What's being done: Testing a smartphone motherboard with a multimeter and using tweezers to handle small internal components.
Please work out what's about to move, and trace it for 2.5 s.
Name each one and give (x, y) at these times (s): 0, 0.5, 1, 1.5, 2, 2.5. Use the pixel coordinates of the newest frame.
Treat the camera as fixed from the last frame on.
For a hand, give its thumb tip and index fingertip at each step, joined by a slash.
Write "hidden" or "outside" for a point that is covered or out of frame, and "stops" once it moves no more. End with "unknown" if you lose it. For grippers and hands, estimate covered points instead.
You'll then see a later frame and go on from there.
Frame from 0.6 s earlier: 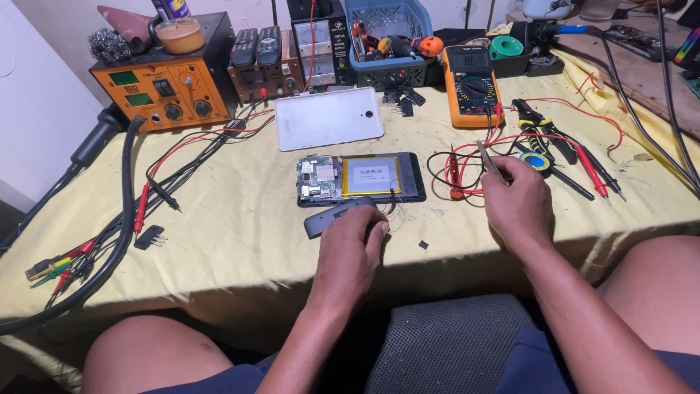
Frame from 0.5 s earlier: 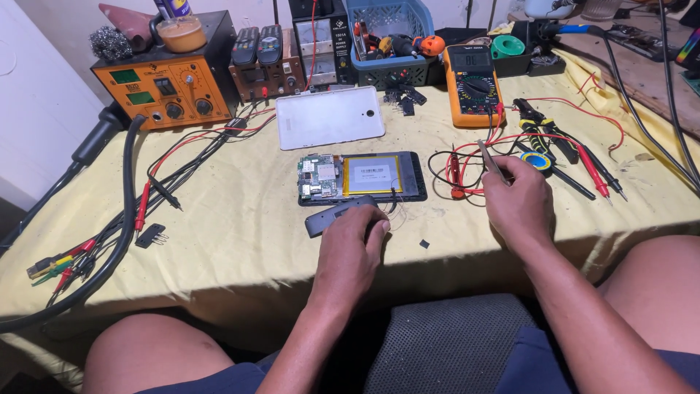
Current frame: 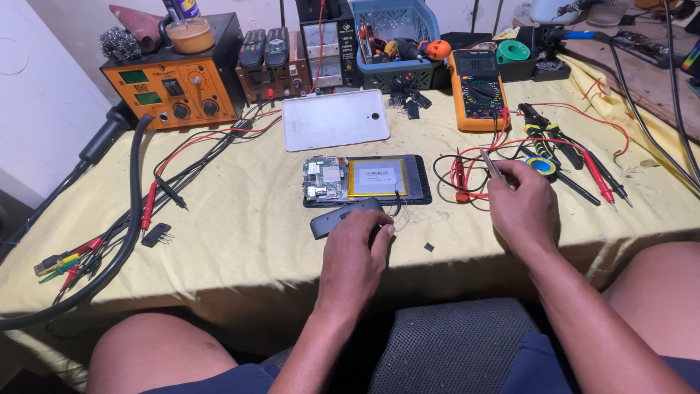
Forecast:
dark plastic phone cover piece: (340, 217) (338, 216) (362, 209) stops
left hand: (391, 227)/(394, 223) (386, 226)/(387, 219) (372, 221)/(372, 210) (374, 216)/(377, 208) (372, 207)/(375, 204) (352, 205)/(359, 201)

